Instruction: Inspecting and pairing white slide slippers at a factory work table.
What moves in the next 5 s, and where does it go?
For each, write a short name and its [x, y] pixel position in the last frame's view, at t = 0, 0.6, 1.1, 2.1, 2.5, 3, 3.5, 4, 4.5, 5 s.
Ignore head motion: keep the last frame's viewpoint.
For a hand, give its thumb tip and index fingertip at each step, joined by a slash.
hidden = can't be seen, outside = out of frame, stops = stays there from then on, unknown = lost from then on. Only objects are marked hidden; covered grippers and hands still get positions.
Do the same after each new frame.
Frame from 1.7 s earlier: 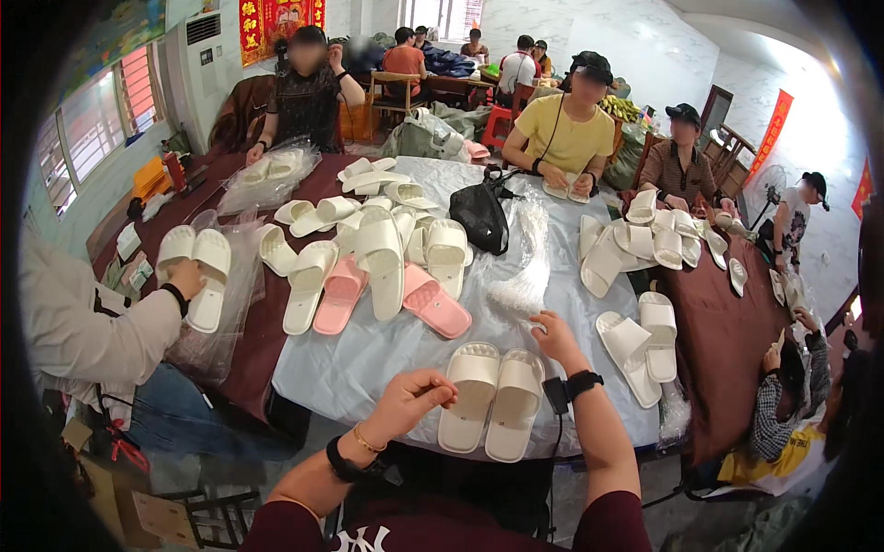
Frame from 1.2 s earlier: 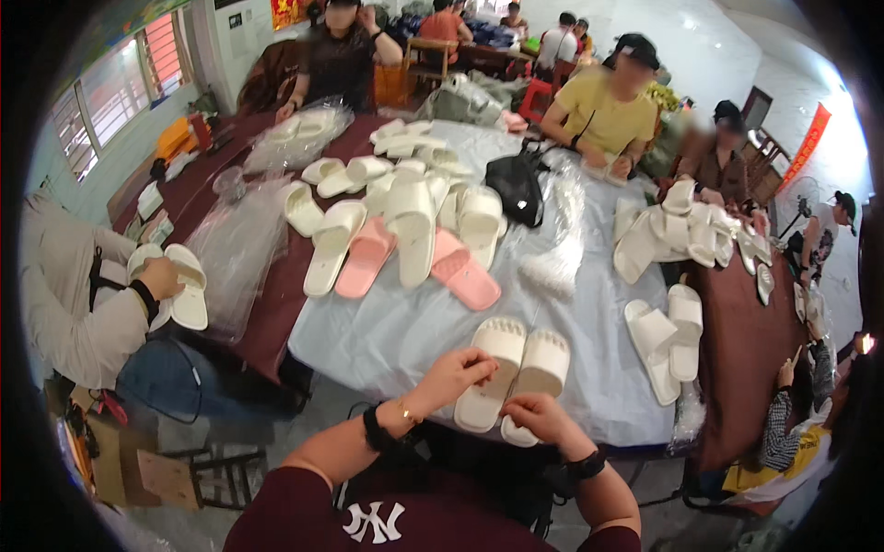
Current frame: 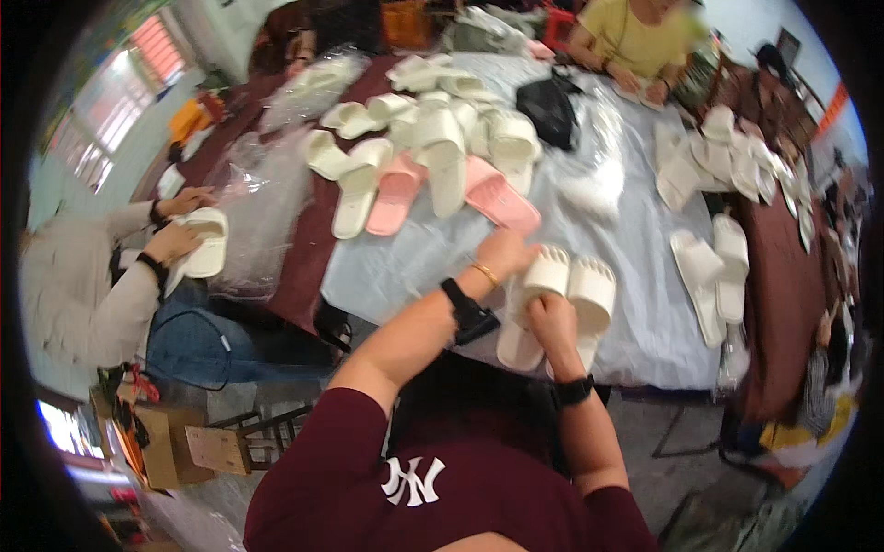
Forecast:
white slide slipper: [533, 304] [534, 305] [535, 322] stops
white slide slipper: [588, 306] [588, 306] [588, 306] [588, 306] [588, 306] [593, 313] [585, 323] [576, 333] stops
thin white plastic tie: hidden hidden [549, 268] [580, 288] [568, 306] [586, 275] [603, 287] [600, 266] [597, 271] [585, 257]
left hand: [539, 247]/[516, 251] [534, 247]/[523, 244] [536, 202]/[535, 212] [581, 249]/[576, 249] [589, 263]/[582, 263] [586, 266]/[583, 265] [605, 279]/[602, 277] [596, 274]/[593, 273] [594, 285]/[592, 284] [579, 254]/[582, 254]
right hand: [536, 298]/[534, 301] [539, 296]/[540, 301] [562, 331]/[564, 339] [577, 331]/[579, 329] [545, 359]/[547, 365] [575, 328]/[577, 312] [576, 330]/[580, 312] [602, 270]/[597, 263] [603, 273]/[595, 270] [596, 262]/[591, 261]

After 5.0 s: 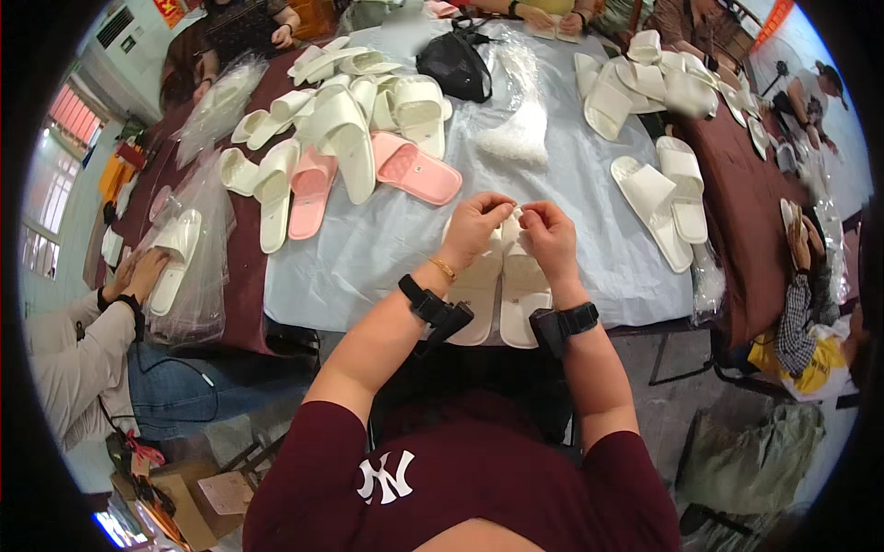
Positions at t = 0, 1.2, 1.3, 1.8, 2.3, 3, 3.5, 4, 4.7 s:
white slide slipper: [477, 287] [477, 287] [477, 287] [477, 287] [477, 287] [477, 287] [477, 287] [477, 287] [464, 262]
thin white plastic tie: [517, 208] [533, 220] [527, 219] [532, 218] [532, 218] [535, 216] [531, 218] [528, 210] hidden
left hand: [508, 208]/[513, 206] [524, 222]/[527, 224] [517, 222]/[520, 220] [525, 225]/[527, 224] [526, 229]/[528, 227] [524, 222]/[525, 220] [523, 225]/[521, 222] [517, 212]/[515, 201] [502, 271]/[484, 280]
right hand: [529, 212]/[525, 211] [537, 229]/[537, 217] [532, 228]/[530, 216] [533, 230]/[534, 214] [535, 228]/[538, 217] [535, 224]/[541, 207] [531, 227]/[534, 205] [535, 220]/[537, 199] [574, 247]/[572, 234]

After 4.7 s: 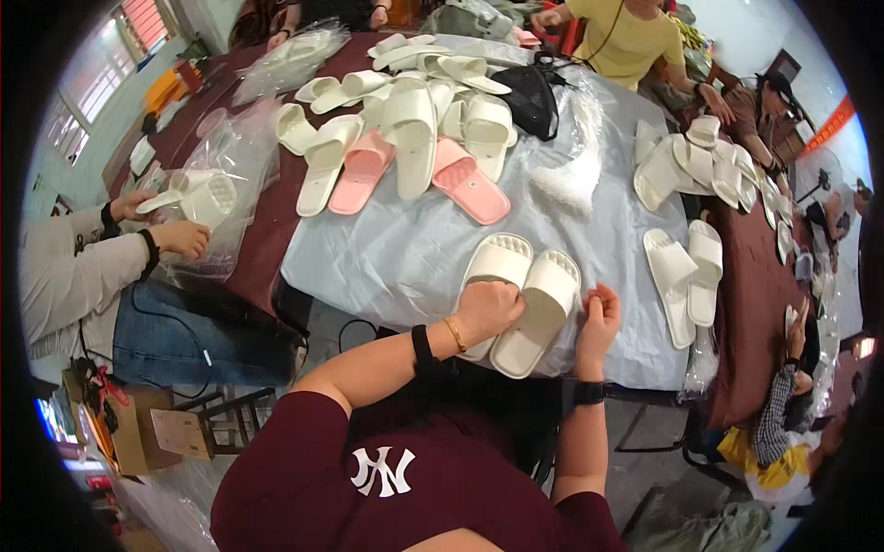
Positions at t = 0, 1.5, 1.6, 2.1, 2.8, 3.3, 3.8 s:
white slide slipper: [490, 283] [355, 154] stops
white slide slipper: [537, 313] [395, 169] stops
white slide slipper: [671, 283] [657, 268] [660, 267] [650, 274] [498, 304] [472, 308] [471, 303]
white slide slipper: [704, 270] [702, 268] [703, 269] [672, 259] [566, 287] [544, 303] [552, 305]
left hand: [521, 301]/[502, 306] [423, 305]/[425, 295] [425, 307]/[427, 296] [468, 318]/[471, 305] [502, 277]/[506, 243] [533, 295]/[532, 239] [548, 301]/[555, 257]
right hand: [590, 298]/[591, 286] [672, 262]/[678, 257] [675, 262]/[680, 254] [684, 272]/[688, 258] [590, 278]/[590, 249] [588, 280]/[582, 252] [592, 221]/[594, 220]

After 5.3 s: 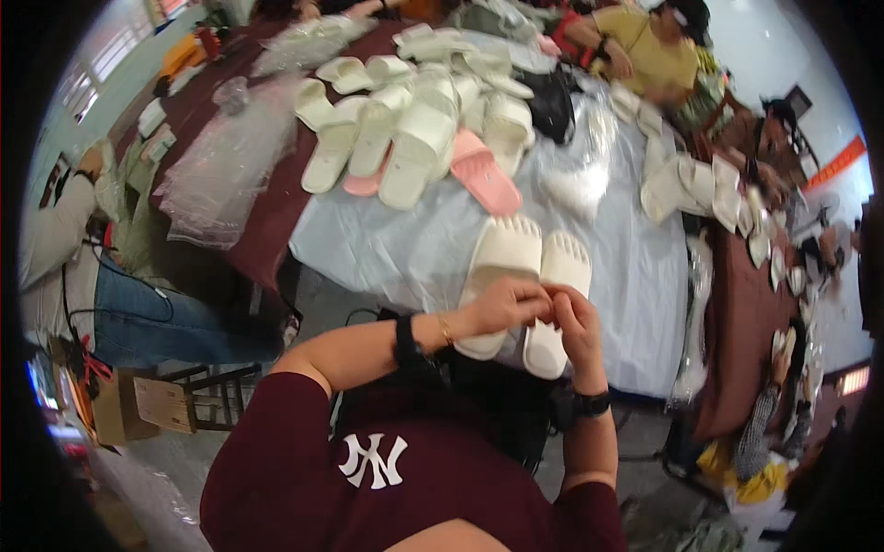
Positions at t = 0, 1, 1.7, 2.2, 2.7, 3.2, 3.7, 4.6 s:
thin white plastic tie: [548, 291] [505, 235] [507, 249] [535, 265] [563, 259] [569, 262] [565, 245] [549, 236]
left hand: [545, 305]/[549, 310] [499, 218]/[492, 212] [509, 232]/[494, 227] [559, 214]/[553, 215] [564, 243]/[558, 246] [567, 252]/[560, 251] [559, 241]/[560, 247] [545, 237]/[550, 232]
right hand: [559, 298]/[546, 296] [512, 277]/[512, 288] [503, 277]/[504, 285] [505, 327]/[508, 334] [541, 307]/[541, 303] [543, 313]/[541, 306] [566, 260]/[571, 242] [553, 249]/[555, 241]

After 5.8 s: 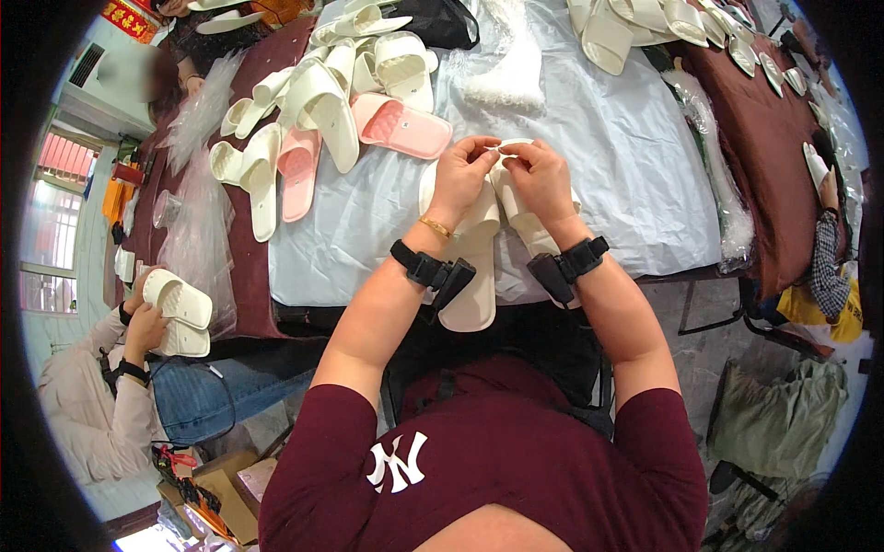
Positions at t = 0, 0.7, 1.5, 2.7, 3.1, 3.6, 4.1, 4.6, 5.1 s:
thin white plastic tie: [499, 150] [504, 159] [509, 165] [505, 156] [505, 163] [506, 162] [500, 160] [500, 150] hidden
left hand: [495, 153]/[500, 145] [496, 155]/[497, 156] [504, 165]/[504, 163] [500, 161]/[499, 158] [500, 164]/[500, 161] [500, 165]/[499, 161] [497, 162]/[496, 159] [493, 157]/[486, 155] [519, 245]/[491, 246]
right hand: [509, 162]/[505, 151] [512, 161]/[515, 161] [513, 167]/[517, 166] [512, 160]/[514, 158] [514, 165]/[515, 164] [510, 167]/[515, 165] [507, 167]/[513, 167] [515, 163]/[514, 157] [537, 168]/[538, 154]

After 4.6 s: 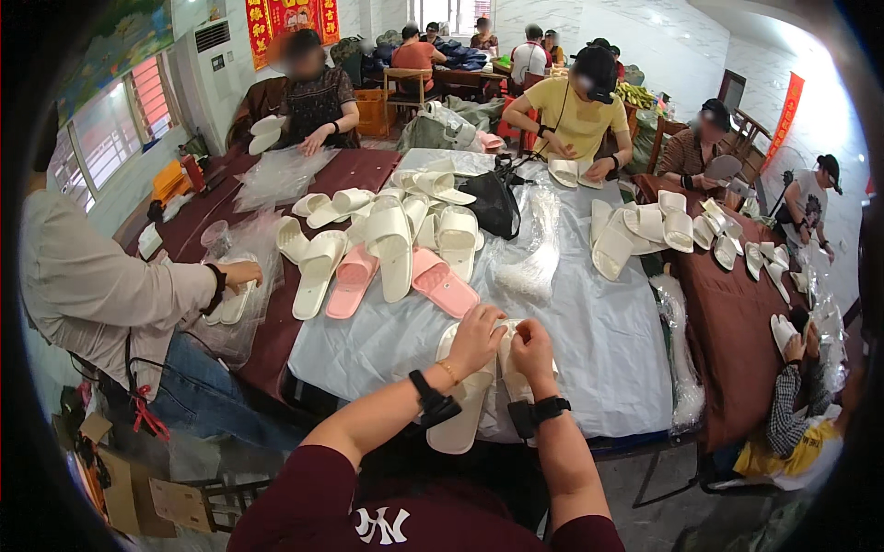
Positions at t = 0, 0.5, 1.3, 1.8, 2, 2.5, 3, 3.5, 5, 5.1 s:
white slide slipper: [461, 388] [462, 385] [425, 322] [377, 245] [384, 264] stops
white slide slipper: [522, 379] [522, 379] [413, 320] [403, 237] [413, 241] stops
white slide slipper: [613, 246] [613, 246] [613, 246] [613, 246] [613, 246] [613, 246] [613, 246] [611, 262] [531, 355] [528, 355]
white slide slipper: [599, 221] [599, 221] [599, 221] [599, 221] [599, 221] [599, 221] [599, 221] [599, 221] [517, 383] [516, 386]
left hand: [504, 328]/[499, 325] [505, 396]/[482, 394] [401, 285]/[404, 287] [396, 254]/[399, 244] [430, 304]/[434, 302] [451, 344]/[451, 343] [451, 347]/[450, 346] [452, 349]/[451, 349] [486, 331]/[488, 337] [484, 331]/[486, 338]
right hand: [518, 337]/[518, 333] [533, 344]/[536, 333] [581, 371]/[582, 363] [567, 373]/[566, 364] [567, 370]/[564, 362] [615, 298]/[618, 294] [616, 267]/[639, 247] [616, 260]/[625, 255] [563, 368]/[565, 351] [555, 373]/[567, 350]

